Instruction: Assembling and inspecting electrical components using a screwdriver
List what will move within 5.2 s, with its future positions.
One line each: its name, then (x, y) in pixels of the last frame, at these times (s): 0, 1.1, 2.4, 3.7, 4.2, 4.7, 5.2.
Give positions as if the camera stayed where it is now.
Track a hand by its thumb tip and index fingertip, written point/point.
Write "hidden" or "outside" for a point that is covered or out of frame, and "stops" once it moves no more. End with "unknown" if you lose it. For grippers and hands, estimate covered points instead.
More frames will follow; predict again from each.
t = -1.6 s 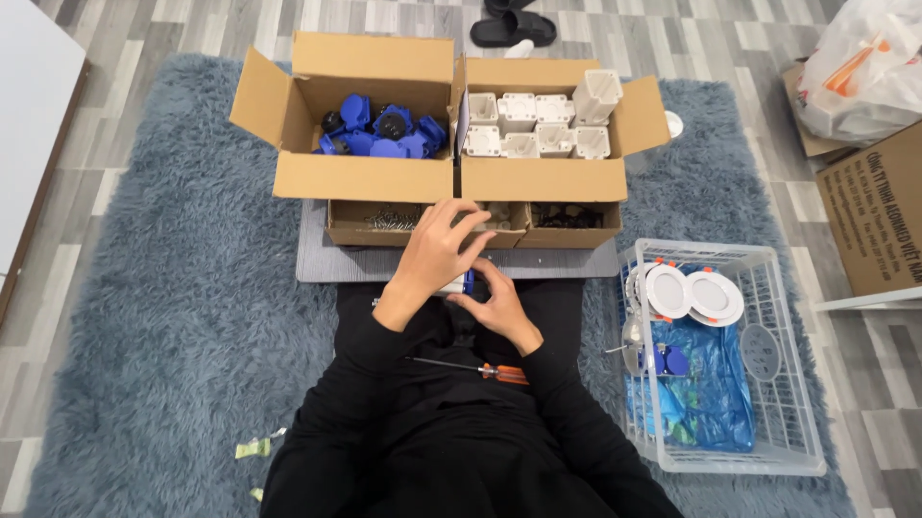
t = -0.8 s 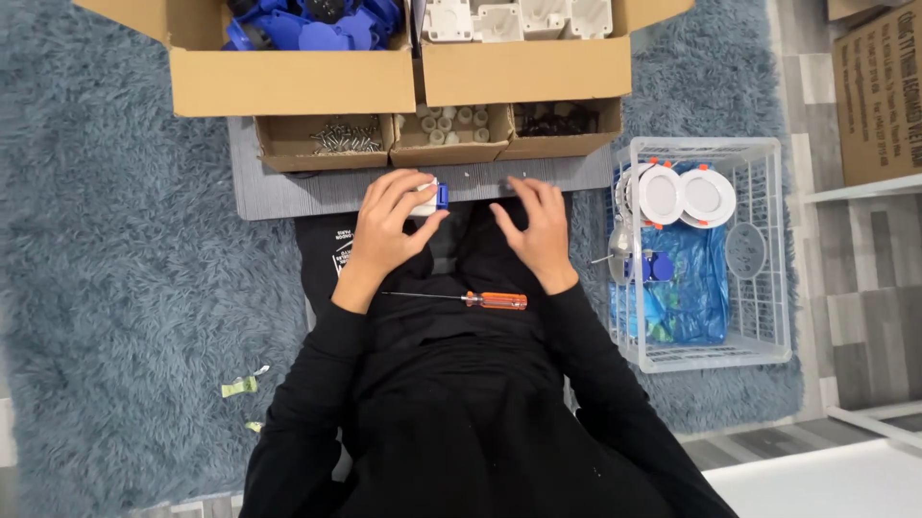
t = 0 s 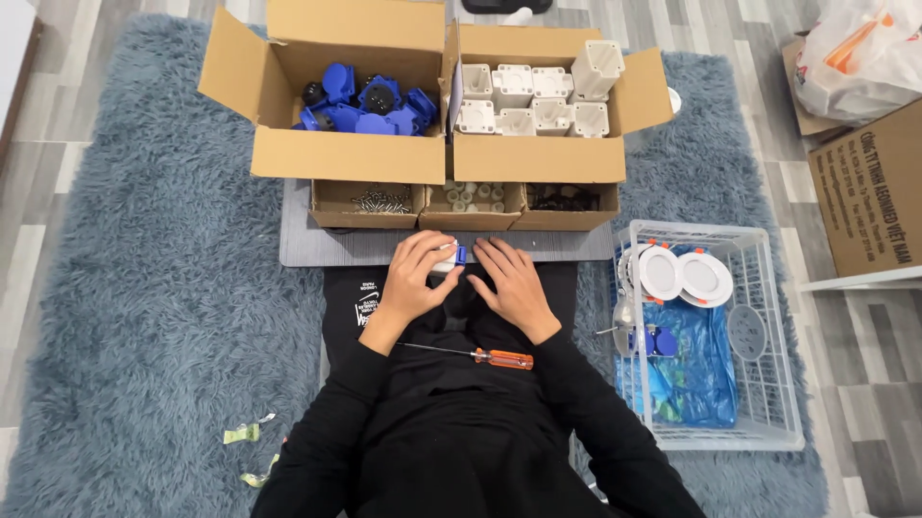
orange-handled screwdriver: (470, 354) (470, 354) (542, 281) (533, 284) stops
right hand: (469, 274)/(472, 244) (503, 345)/(503, 336) (585, 288)/(580, 278) (579, 278)/(559, 278) (567, 285)/(561, 274) (561, 291)/(559, 276) (567, 289)/(568, 275)

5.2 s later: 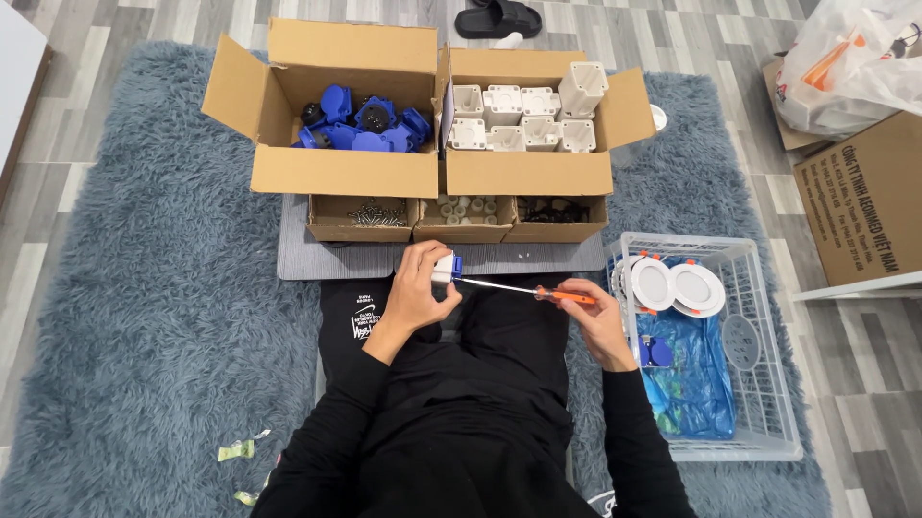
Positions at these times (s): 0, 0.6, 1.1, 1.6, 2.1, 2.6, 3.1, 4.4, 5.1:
right hand: (561, 300)/(562, 286) (567, 294)/(566, 278) (567, 290)/(563, 280) (573, 286)/(562, 280) (572, 286)/(558, 285) (574, 284)/(557, 284) (572, 286)/(558, 284) stops

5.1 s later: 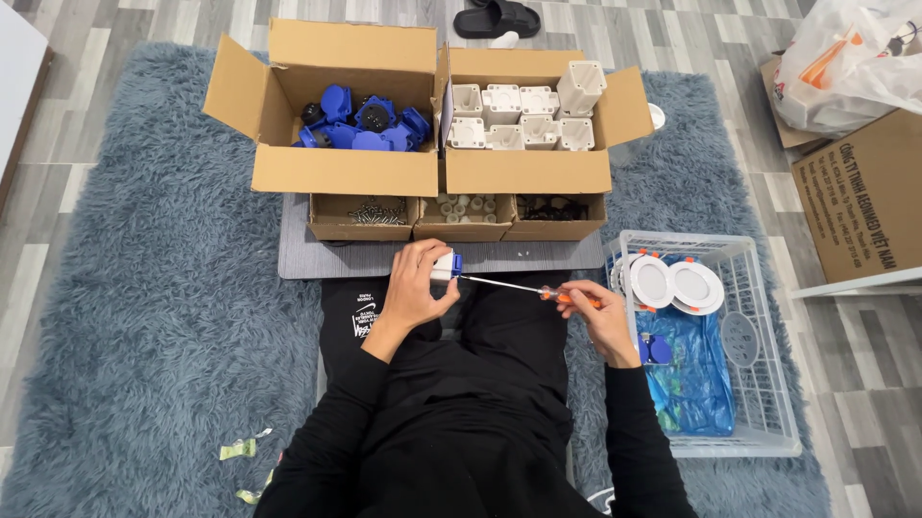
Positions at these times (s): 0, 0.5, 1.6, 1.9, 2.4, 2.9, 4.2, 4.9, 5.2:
left hand: (456, 279)/(450, 249) (457, 267)/(460, 261) (452, 280)/(451, 240) (452, 282)/(457, 245) (451, 287)/(461, 270) stops

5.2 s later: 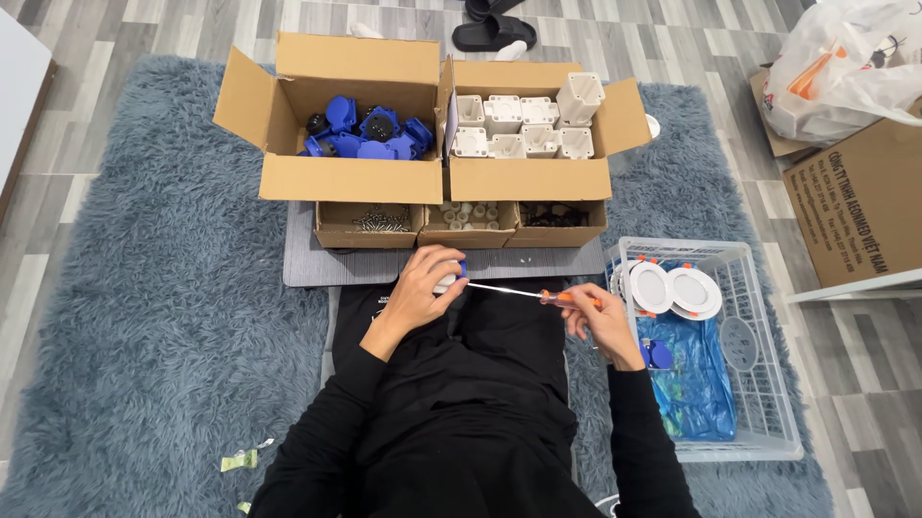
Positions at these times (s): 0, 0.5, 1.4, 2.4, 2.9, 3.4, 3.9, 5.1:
right hand: (579, 288)/(565, 290) (580, 286)/(559, 288) (565, 303)/(564, 291) (569, 302)/(566, 292) stops

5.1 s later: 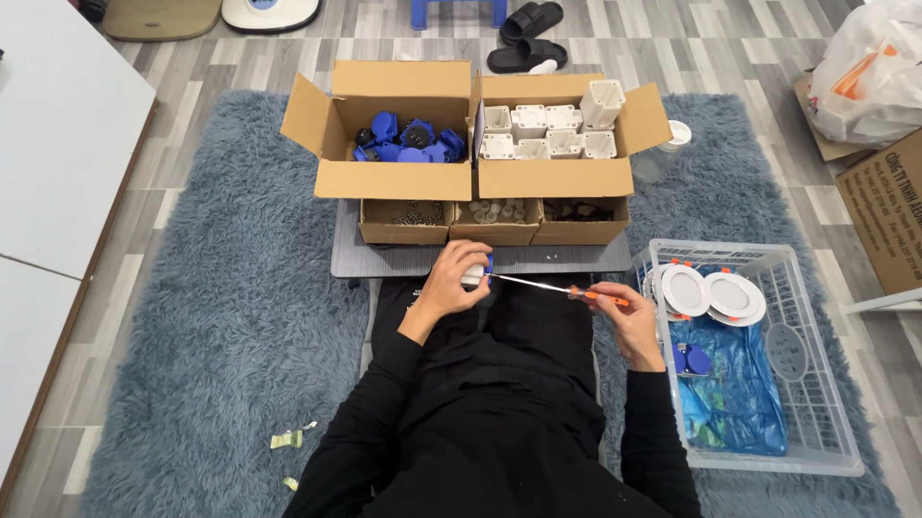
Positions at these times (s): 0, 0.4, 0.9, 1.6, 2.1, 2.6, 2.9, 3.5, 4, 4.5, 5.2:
left hand: (488, 279)/(487, 267) (489, 273)/(490, 264) (454, 236)/(458, 236) (488, 280)/(483, 241) (488, 281)/(487, 248) (489, 284)/(483, 272) (486, 278)/(482, 272) stops
right hand: (598, 294)/(598, 286) (604, 297)/(603, 290) (612, 296)/(611, 289) (614, 294)/(613, 279) (620, 287)/(611, 280) (614, 290)/(604, 285) (609, 290)/(600, 285) (595, 292)/(590, 282) (601, 293)/(590, 285) (590, 302)/(589, 288) (588, 298)/(585, 286)

